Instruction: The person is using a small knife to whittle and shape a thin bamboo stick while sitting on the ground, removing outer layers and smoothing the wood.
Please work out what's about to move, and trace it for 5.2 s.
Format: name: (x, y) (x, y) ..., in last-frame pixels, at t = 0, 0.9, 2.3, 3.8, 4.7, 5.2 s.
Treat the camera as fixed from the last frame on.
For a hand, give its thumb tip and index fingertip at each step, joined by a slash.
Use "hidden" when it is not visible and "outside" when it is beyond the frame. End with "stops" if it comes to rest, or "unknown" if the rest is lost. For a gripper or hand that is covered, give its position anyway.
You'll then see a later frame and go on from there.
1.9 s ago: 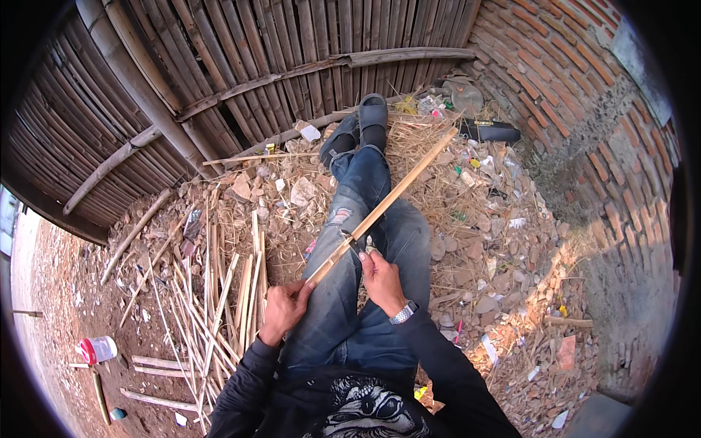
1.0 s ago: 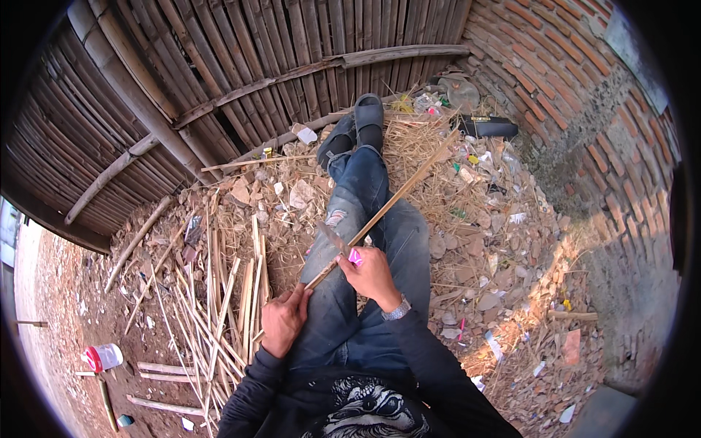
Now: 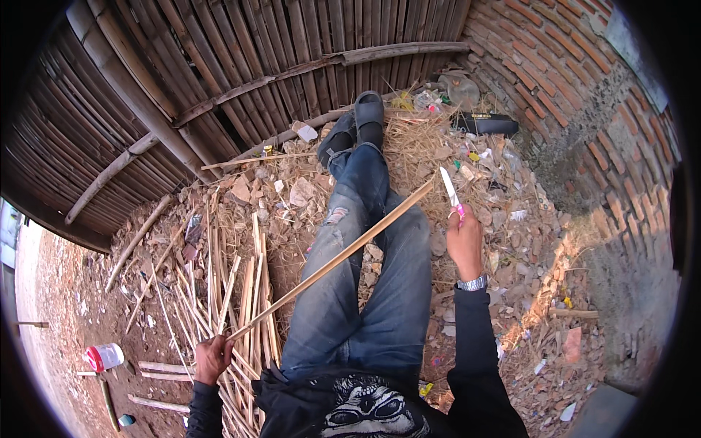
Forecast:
thin bamboo strip: (332, 264) (332, 264) (350, 243) (330, 254) (333, 253) (330, 247)
small knife with pink handle: (453, 197) (377, 223) (369, 226) (424, 199) (426, 199) (410, 195)
left hand: (231, 341)/(225, 345) (244, 332)/(238, 335) (254, 321)/(252, 315) (229, 335)/(227, 331) (228, 332)/(226, 331) (230, 329)/(226, 327)
right hand: (459, 211)/(458, 213) (384, 232)/(389, 244) (377, 230)/(381, 244) (425, 206)/(432, 218) (420, 204)/(426, 217) (408, 207)/(419, 219)

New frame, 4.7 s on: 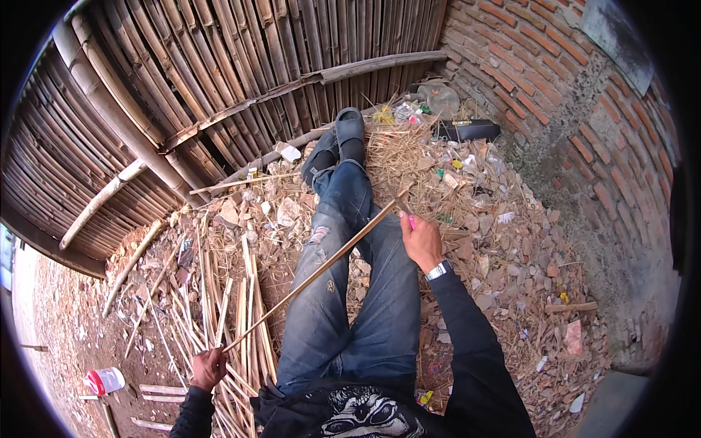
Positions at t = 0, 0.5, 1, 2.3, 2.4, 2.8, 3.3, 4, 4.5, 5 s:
thin bamboo strip: (320, 270) (317, 265) (310, 271) (315, 266) (310, 268) (317, 274) (315, 274) (322, 270) (344, 237) (336, 259)
small knife with pink handle: (405, 211) (389, 208) (366, 237) (375, 220) (392, 204) (416, 205) (398, 193) (375, 223) (329, 279) (402, 187)
left hand: (224, 354)/(222, 352) (225, 351)/(222, 349) (221, 355)/(217, 355) (222, 351)/(218, 350) (220, 352)/(215, 353) (223, 356)/(216, 358) (224, 352)/(219, 357) (238, 344)/(231, 352) (296, 305)/(289, 316) (256, 340)/(253, 335)
right hand: (399, 216)/(407, 228) (388, 221)/(400, 231) (384, 228)/(398, 234) (382, 221)/(396, 231) (388, 216)/(401, 226) (411, 206)/(417, 222) (403, 203)/(403, 209) (382, 230)/(389, 243) (340, 281)/(350, 292) (403, 197)/(404, 210)

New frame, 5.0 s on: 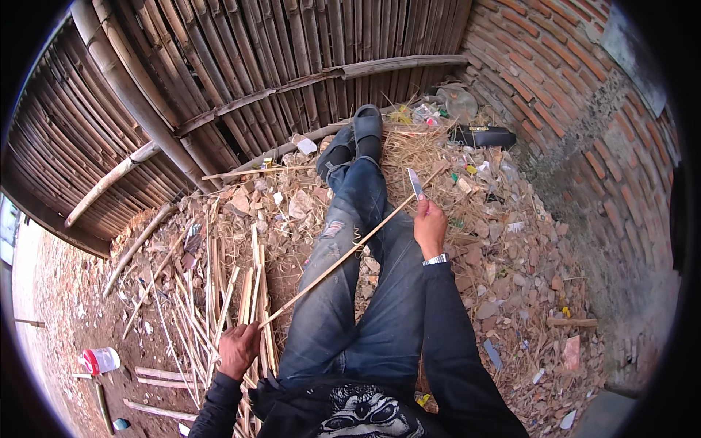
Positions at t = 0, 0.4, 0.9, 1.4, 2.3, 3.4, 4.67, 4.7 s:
thin bamboo strip: (346, 255) (355, 246) (355, 240) (355, 237) (349, 249) stops
small knife with pink handle: (417, 187) (348, 245) (353, 249) (407, 226) (399, 206) (373, 231) (358, 247) (345, 256)
left hand: (260, 331)/(257, 326) (294, 306)/(290, 303) (296, 308)/(295, 298) (294, 309)/(293, 297) (273, 324)/(269, 318) (282, 317)/(279, 320) (300, 301)/(294, 309) (302, 299)/(295, 308)
right hand: (418, 198)/(417, 211) (355, 254)/(361, 264) (344, 258)/(356, 265) (396, 233)/(401, 231) (378, 216)/(413, 203) (382, 239)/(386, 252) (359, 255)/(363, 267) (354, 260)/(360, 273)

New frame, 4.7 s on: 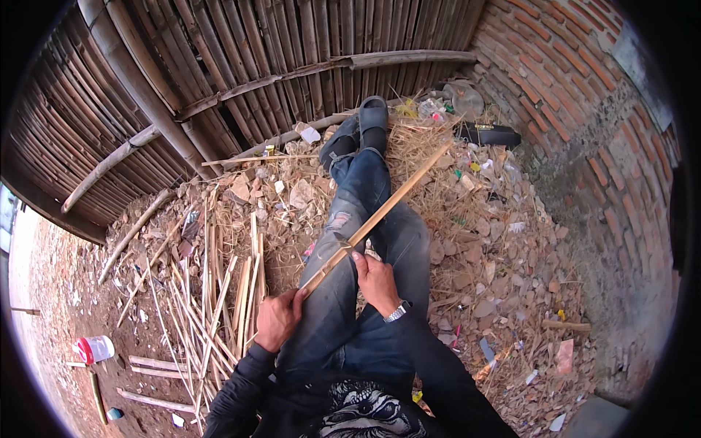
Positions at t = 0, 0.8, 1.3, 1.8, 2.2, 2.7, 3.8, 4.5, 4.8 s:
thin bamboo strip: (357, 238) (359, 235) (365, 231) (366, 234) (362, 235) (364, 256) (349, 261) (338, 269) (337, 266)
small knife with pink handle: (349, 249) (346, 253) (369, 245) (332, 257) (338, 282) (395, 238) (350, 280) (450, 210) (374, 256)
left hand: (304, 291)/(297, 300) (307, 289)/(302, 297) (308, 295)/(301, 294) (311, 296)/(304, 293) (308, 291)/(301, 293) (279, 321)/(270, 327) (257, 332)/(248, 342) (233, 337)/(225, 348) (232, 333)/(226, 342)
right hand: (359, 253)/(364, 266) (353, 261)/(358, 273) (354, 256)/(365, 266) (335, 270)/(348, 275) (343, 298)/(348, 296) (393, 250)/(402, 259) (356, 288)/(370, 291) (450, 224)/(452, 239) (379, 266)/(391, 272)

